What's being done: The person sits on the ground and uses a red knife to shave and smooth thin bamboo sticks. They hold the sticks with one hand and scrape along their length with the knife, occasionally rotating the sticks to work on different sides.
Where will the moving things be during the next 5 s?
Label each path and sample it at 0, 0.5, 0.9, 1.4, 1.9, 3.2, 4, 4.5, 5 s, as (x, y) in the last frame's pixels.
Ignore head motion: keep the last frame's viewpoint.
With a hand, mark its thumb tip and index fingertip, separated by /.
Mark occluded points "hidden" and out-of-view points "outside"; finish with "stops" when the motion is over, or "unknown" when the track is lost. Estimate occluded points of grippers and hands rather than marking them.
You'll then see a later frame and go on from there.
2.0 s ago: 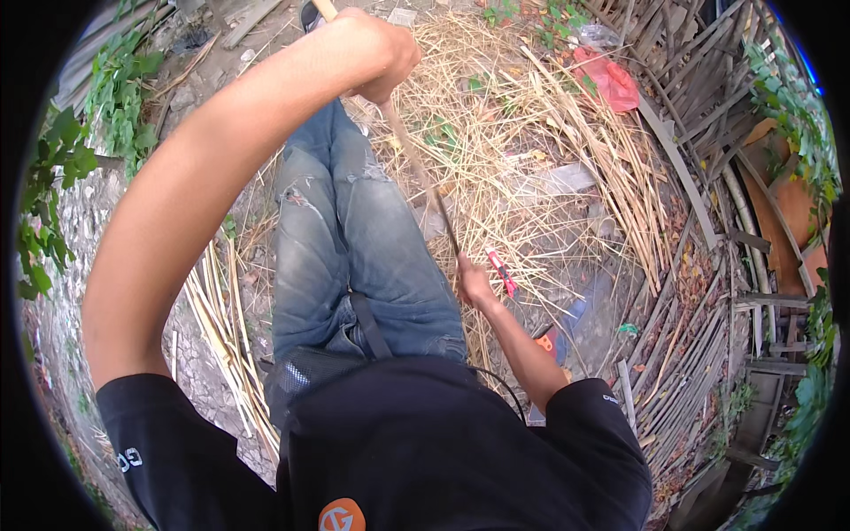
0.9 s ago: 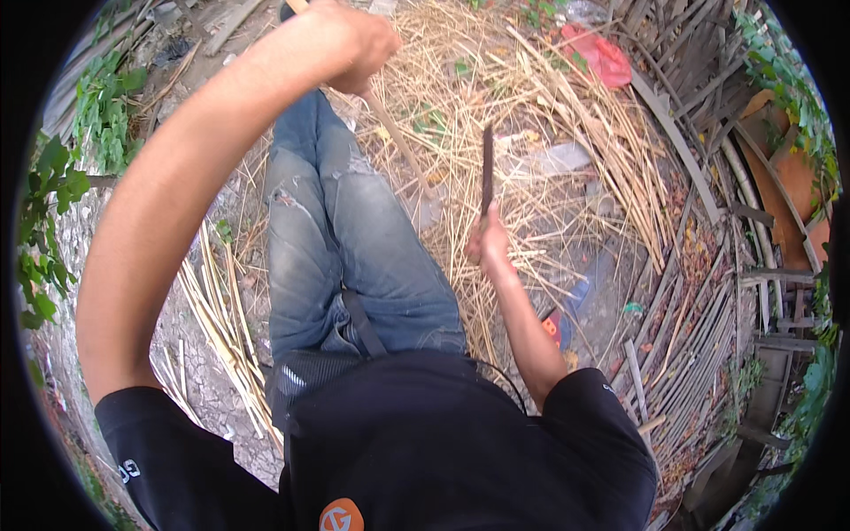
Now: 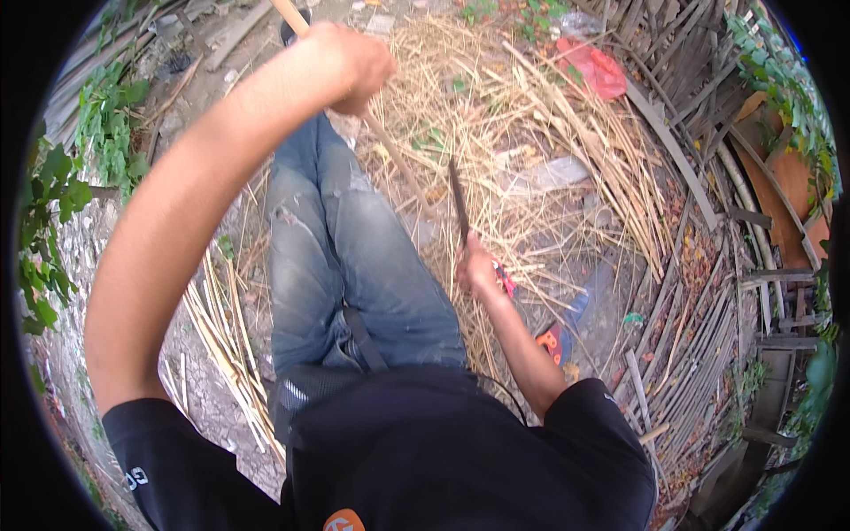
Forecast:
long thin bamboo strip: (376, 129) (374, 129) (383, 129) (381, 125) (370, 130) (346, 163) (384, 221) (364, 207) (355, 236)
machete with wooden handle: (461, 212) (459, 203) (450, 243) (452, 245) (449, 246) (534, 235) stops
red utility knife: (503, 277) (503, 277) (503, 277) (503, 277) (503, 277) (506, 260) (373, 213) (314, 283) (330, 288)
left hand: (347, 105)/(352, 66) (355, 128)/(355, 92) (351, 116)/(363, 86) (356, 110)/(354, 84) (340, 119)/(340, 96) (292, 272)/(304, 268) (343, 282)/(350, 292) (340, 265)/(342, 268) (335, 280)/(335, 279)
right hand: (472, 232)/(460, 253) (474, 227)/(463, 247) (463, 258)/(456, 280) (461, 259)/(452, 277) (460, 267)/(449, 288) (512, 261)/(523, 260) (398, 189)/(400, 200) (361, 258)/(382, 264) (369, 268)/(393, 267)

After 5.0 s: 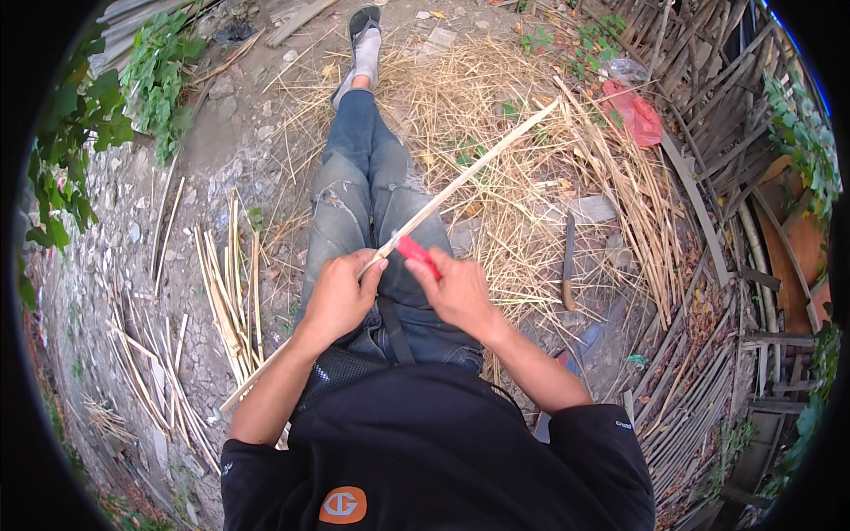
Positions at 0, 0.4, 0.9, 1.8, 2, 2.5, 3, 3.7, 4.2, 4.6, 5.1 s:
long thin bamboo strip: (409, 227) (393, 258) (405, 226) (384, 269) (384, 259) (346, 249) (415, 227) (410, 225) (406, 231) (391, 230) (369, 269)
red utility knife: (417, 255) (549, 187) (416, 261) (555, 189) (482, 216) (465, 217) (445, 219) (421, 249) (403, 270) (401, 254) (527, 168)
left hand: (381, 265)/(379, 264) (331, 309)/(329, 312) (376, 260)/(376, 257) (325, 311)/(321, 295) (326, 304)/(322, 289) (267, 332)/(268, 320) (377, 277)/(372, 262) (379, 275)/(383, 260) (374, 277)/(371, 257) (364, 271)/(364, 247) (314, 328)/(315, 302)
right hand: (414, 261)/(434, 265) (544, 193)/(540, 210) (403, 266)/(427, 280) (550, 183)/(547, 215) (475, 215)/(481, 244) (628, 198)/(610, 218) (412, 226)/(418, 219) (407, 250)/(423, 265) (387, 275)/(414, 280) (386, 257)/(413, 260) (516, 158)/(523, 182)

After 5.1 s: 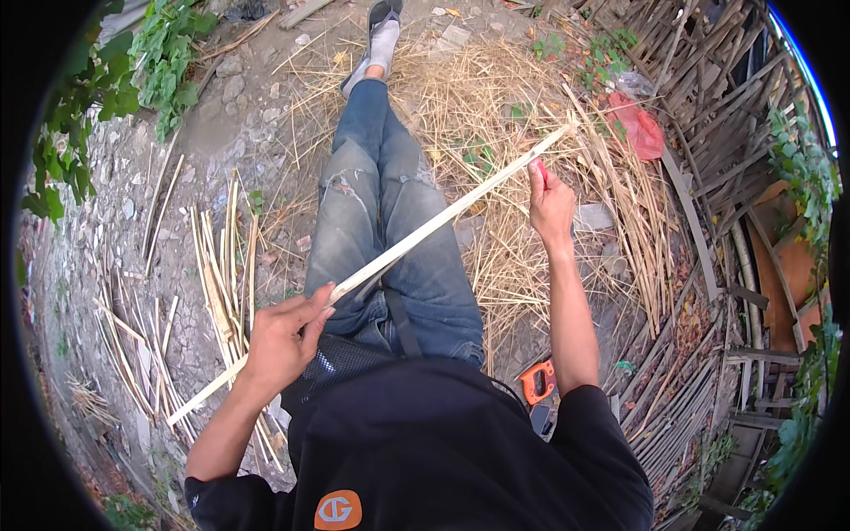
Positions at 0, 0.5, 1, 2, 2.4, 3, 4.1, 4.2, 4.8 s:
long thin bamboo strip: (385, 259) (397, 220) (437, 229) (449, 234) (435, 214) (419, 227) (410, 255) (415, 245) (418, 250)
red utility knife: (542, 173) (636, 184) (560, 171) (582, 177) (437, 245) (433, 261) (575, 179) (584, 173) (500, 199)
left hand: (323, 315)/(327, 288) (313, 292)/(313, 273) (344, 299)/(346, 277) (393, 277)/(401, 263) (396, 258)/(396, 236) (375, 272)/(378, 248) (315, 308)/(325, 281) (325, 299)/(335, 272) (399, 269)/(406, 265)
right hand: (534, 162)/(536, 186) (631, 177)/(617, 198) (544, 155)/(536, 164) (570, 151)/(557, 169) (424, 251)/(446, 261) (422, 266)/(445, 267) (599, 174)/(583, 201) (578, 169)/(560, 189) (472, 189)/(468, 204)

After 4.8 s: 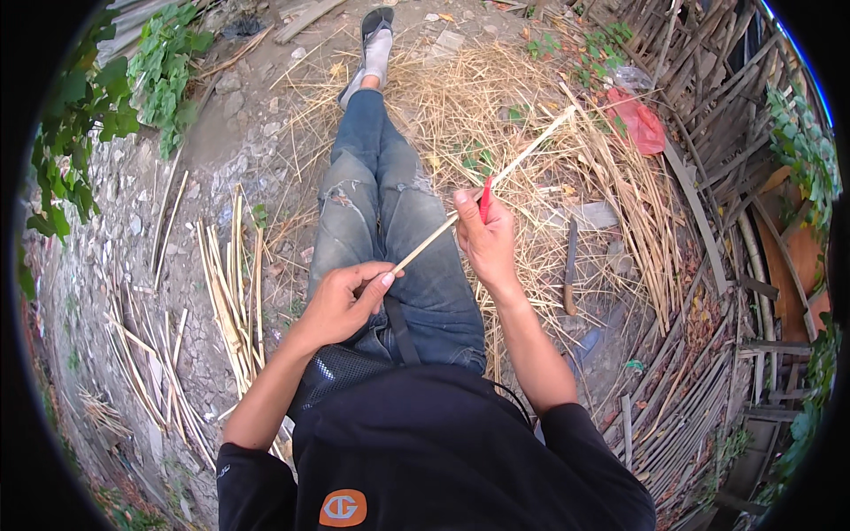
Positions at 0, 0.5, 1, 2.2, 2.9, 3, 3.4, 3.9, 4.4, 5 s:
long thin bamboo strip: (408, 259) (398, 249) (386, 264) (350, 262) (384, 249) (373, 257) (348, 283) (369, 281) (334, 302) (387, 277)
red utility knife: (486, 203) (414, 263) (433, 251) (535, 167) (425, 243) (479, 182) (603, 180) (480, 209) (589, 182) (471, 207)
left hand: (390, 278)/(398, 274) (386, 267)/(391, 262) (372, 285)/(372, 274) (334, 289)/(332, 274) (381, 267)/(376, 252) (368, 278)/(363, 263) (327, 317)/(321, 304) (353, 308)/(348, 291) (319, 333)/(316, 323) (362, 315)/(359, 296)
right hand: (457, 195)/(455, 210) (408, 262)/(432, 268) (414, 261)/(443, 263) (530, 168)/(529, 201) (414, 246)/(440, 247) (477, 186)/(484, 209) (600, 175)/(590, 204) (466, 209)/(479, 225) (581, 168)/(570, 188) (454, 197)/(440, 210)

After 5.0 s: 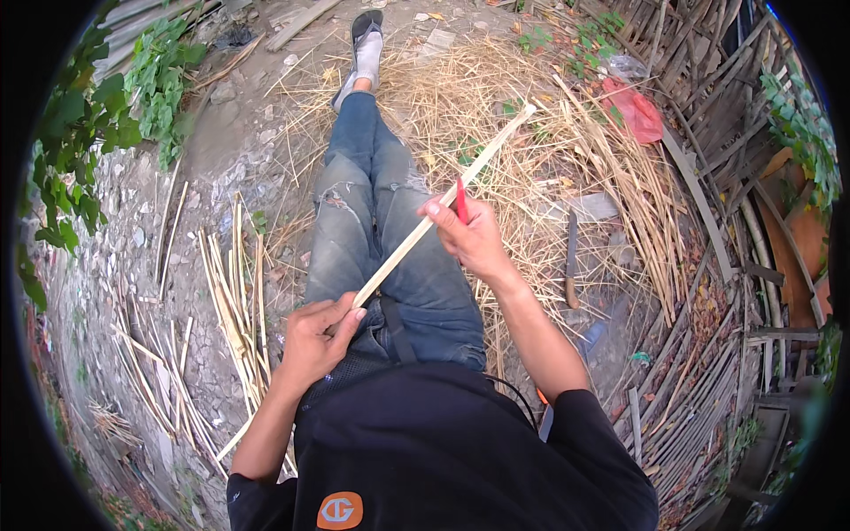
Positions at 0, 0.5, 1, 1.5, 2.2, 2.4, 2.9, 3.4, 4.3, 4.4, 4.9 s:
long thin bamboo strip: (380, 276) (393, 249) (398, 260) (394, 244) (414, 247) (415, 239) (414, 244) (416, 236) (418, 226) stops
red utility knife: (461, 203) (461, 184) (472, 192) (397, 287) (476, 199) (512, 164) (522, 166) (448, 233) (454, 205) (445, 229) (443, 232)
left hand: (358, 315)/(354, 297) (359, 303)/(359, 279) (365, 308)/(364, 290) (366, 293)/(367, 274) (363, 310)/(370, 292) (337, 320)/(344, 303) (340, 316)/(345, 302) (348, 310)/(352, 296) (356, 300)/(369, 296) stops
right hand: (443, 194)/(431, 207) (452, 191)/(456, 211) (444, 204)/(457, 220) (388, 288)/(420, 287) (446, 199)/(446, 208) (495, 168)/(494, 185) (504, 167)/(506, 192) (450, 213)/(453, 216) (452, 199)/(456, 219) (432, 220)/(440, 232) (429, 228)/(435, 247)

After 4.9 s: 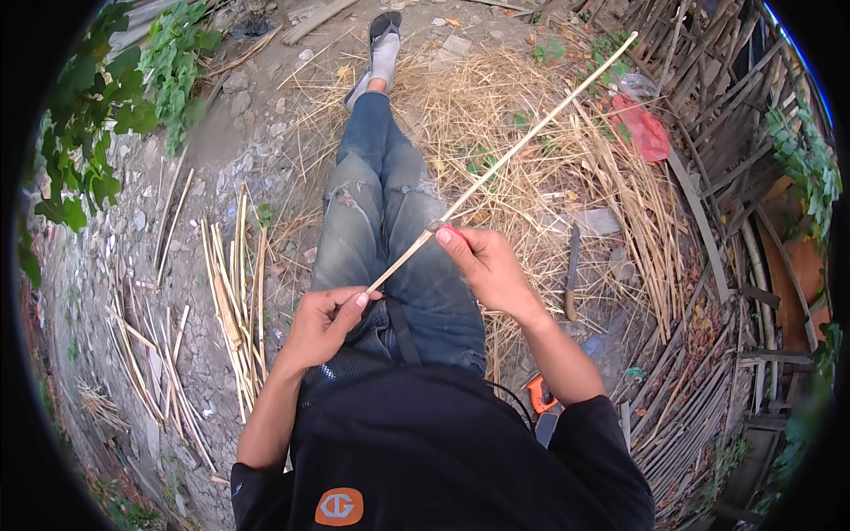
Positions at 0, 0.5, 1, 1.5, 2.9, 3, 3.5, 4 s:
long thin bamboo strip: (433, 230) (431, 218) (414, 201) (418, 212) (403, 203) (404, 204) (408, 214) (402, 247)
red utility knife: (454, 236) (463, 218) (469, 224) (403, 253) (386, 290) (391, 307) (449, 209) (603, 162)
left hand: (365, 295)/(377, 293) (362, 286)/(358, 269) (354, 280)/(348, 262) (356, 280)/(354, 261) (341, 280)/(339, 261) (344, 281)/(342, 263) (340, 286)/(339, 267) (290, 322)/(295, 302)
right hand: (442, 231)/(444, 251) (432, 221)/(440, 207) (426, 238)/(443, 234) (395, 260)/(415, 258) (380, 301)/(401, 291) (383, 308)/(403, 295) (436, 213)/(453, 222) (599, 154)/(586, 182)

